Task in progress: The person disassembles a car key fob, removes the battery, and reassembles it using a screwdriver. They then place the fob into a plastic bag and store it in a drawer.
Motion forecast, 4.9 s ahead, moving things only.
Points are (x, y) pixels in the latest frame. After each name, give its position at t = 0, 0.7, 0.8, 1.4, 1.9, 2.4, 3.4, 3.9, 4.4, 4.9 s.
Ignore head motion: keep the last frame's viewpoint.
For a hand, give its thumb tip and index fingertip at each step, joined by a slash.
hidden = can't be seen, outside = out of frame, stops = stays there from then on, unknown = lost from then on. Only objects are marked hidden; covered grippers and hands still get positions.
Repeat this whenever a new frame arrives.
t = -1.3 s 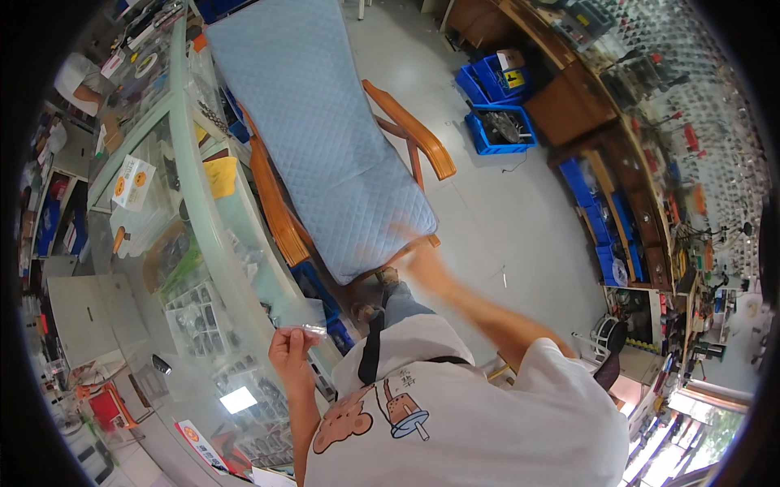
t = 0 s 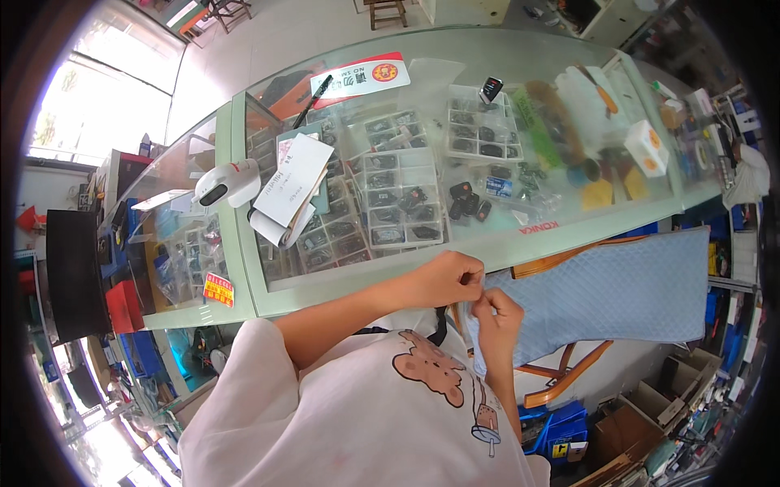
black car key fob: (491, 89) (491, 89) (491, 90) (505, 224) (513, 418) (452, 485) (542, 485) (620, 447) hidden hidden
small clear plastic bag: (479, 292) (440, 163) (440, 159) (502, 199) (517, 407) (457, 484) (541, 481) (619, 444) hidden hidden
left hand: (479, 286)/(463, 292) (429, 171)/(429, 165) (427, 156)/(434, 143) (494, 189)/(509, 173) (517, 400)/(530, 406) (454, 482)/outside (546, 476)/(547, 477) (619, 442)/(620, 439) (680, 392)/(681, 391) (718, 333)/(720, 332)
right hand: (476, 297)/(476, 305) (482, 117)/(495, 109) (483, 97)/(498, 86) (499, 233)/(508, 211) (503, 416)/(515, 409) (450, 484)/(456, 477) (538, 482)/(545, 481) (612, 451)/(614, 450) (679, 395)/(680, 395) (721, 338)/(721, 338)

